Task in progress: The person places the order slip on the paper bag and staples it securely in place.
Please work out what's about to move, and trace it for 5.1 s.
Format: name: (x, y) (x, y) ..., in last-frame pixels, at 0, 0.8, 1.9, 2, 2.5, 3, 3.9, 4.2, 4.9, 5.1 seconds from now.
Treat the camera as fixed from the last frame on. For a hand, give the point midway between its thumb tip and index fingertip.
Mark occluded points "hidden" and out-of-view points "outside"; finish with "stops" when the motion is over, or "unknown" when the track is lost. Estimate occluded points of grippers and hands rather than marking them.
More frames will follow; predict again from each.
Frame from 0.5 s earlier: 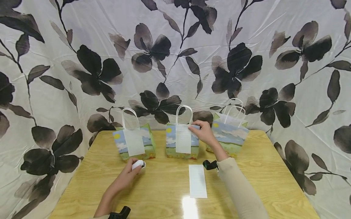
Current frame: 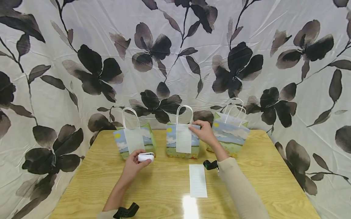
small white stapler: (146, 157) (159, 134) (184, 121) (184, 121) (185, 122) stops
left hand: (144, 155) (158, 132) (181, 121) (181, 121) (181, 123) (180, 123) stops
right hand: (184, 126) (184, 127) (183, 126) (184, 126) (183, 127) (183, 127) (180, 128) stops

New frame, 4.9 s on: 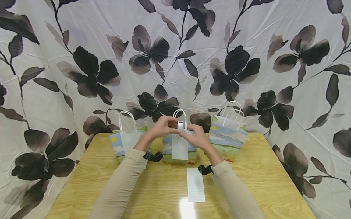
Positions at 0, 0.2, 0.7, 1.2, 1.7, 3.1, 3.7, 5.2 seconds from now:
small white stapler: (180, 126) (180, 126) (180, 126) (180, 125) (170, 127) (151, 179) (151, 178) (155, 176)
left hand: (176, 127) (176, 127) (176, 127) (176, 126) (167, 128) (149, 173) (151, 172) (155, 172)
right hand: (175, 131) (175, 132) (175, 131) (176, 130) (177, 132) (186, 142) (187, 144) (193, 169)

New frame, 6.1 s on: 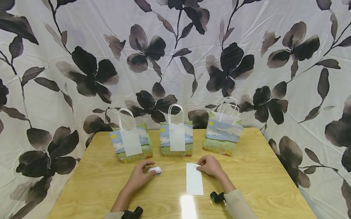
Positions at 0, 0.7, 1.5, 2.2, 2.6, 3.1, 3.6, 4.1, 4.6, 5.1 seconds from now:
landscape-print paper bag: (223, 135) (223, 135) (223, 135) (223, 138) (223, 146) (221, 149) (218, 153) (216, 154) stops
white paper order slip: (194, 179) (197, 170) (225, 142) (225, 140) (225, 145) (220, 147) (217, 149) (216, 150) stops
left hand: (151, 165) (170, 158) (214, 137) (211, 120) (211, 124) (210, 131) (211, 133) (209, 134) stops
right hand: (191, 166) (196, 157) (227, 136) (227, 131) (228, 135) (225, 134) (222, 138) (219, 140) stops

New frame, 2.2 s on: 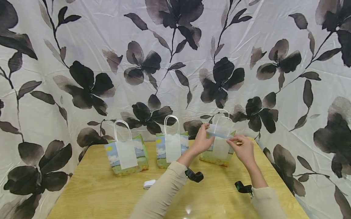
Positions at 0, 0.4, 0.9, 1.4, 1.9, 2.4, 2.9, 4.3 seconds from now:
landscape-print paper bag: (218, 147) (219, 155) (217, 157) (215, 162) (213, 163) stops
white paper order slip: (220, 148) (221, 153) (216, 156) (214, 157) stops
left hand: (206, 129) (206, 133) (206, 140) (207, 142) (205, 143) (204, 143) (204, 143) (138, 181)
right hand: (223, 140) (223, 143) (220, 142) (217, 146) (214, 148) stops

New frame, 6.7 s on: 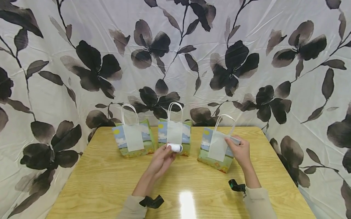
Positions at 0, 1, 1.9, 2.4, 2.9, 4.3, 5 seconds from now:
small white stapler: (175, 148) (206, 129) (223, 129) (224, 129) (224, 131) (221, 139) (218, 138)
landscape-print paper bag: (217, 150) (217, 150) (217, 152) (217, 152) (218, 152) (215, 162) (212, 159)
white paper order slip: (218, 147) (218, 147) (218, 148) (218, 148) (217, 149) (216, 156) (213, 153)
left hand: (167, 145) (202, 129) (220, 131) (219, 131) (220, 134) (216, 140) (210, 139)

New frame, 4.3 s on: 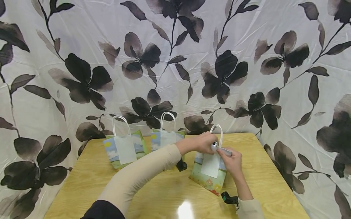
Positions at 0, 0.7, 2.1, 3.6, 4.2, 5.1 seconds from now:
small white stapler: (214, 147) (211, 145) (211, 141) (208, 144) (208, 144) (211, 147)
right hand: (212, 149) (207, 149) (210, 146) (205, 147) stops

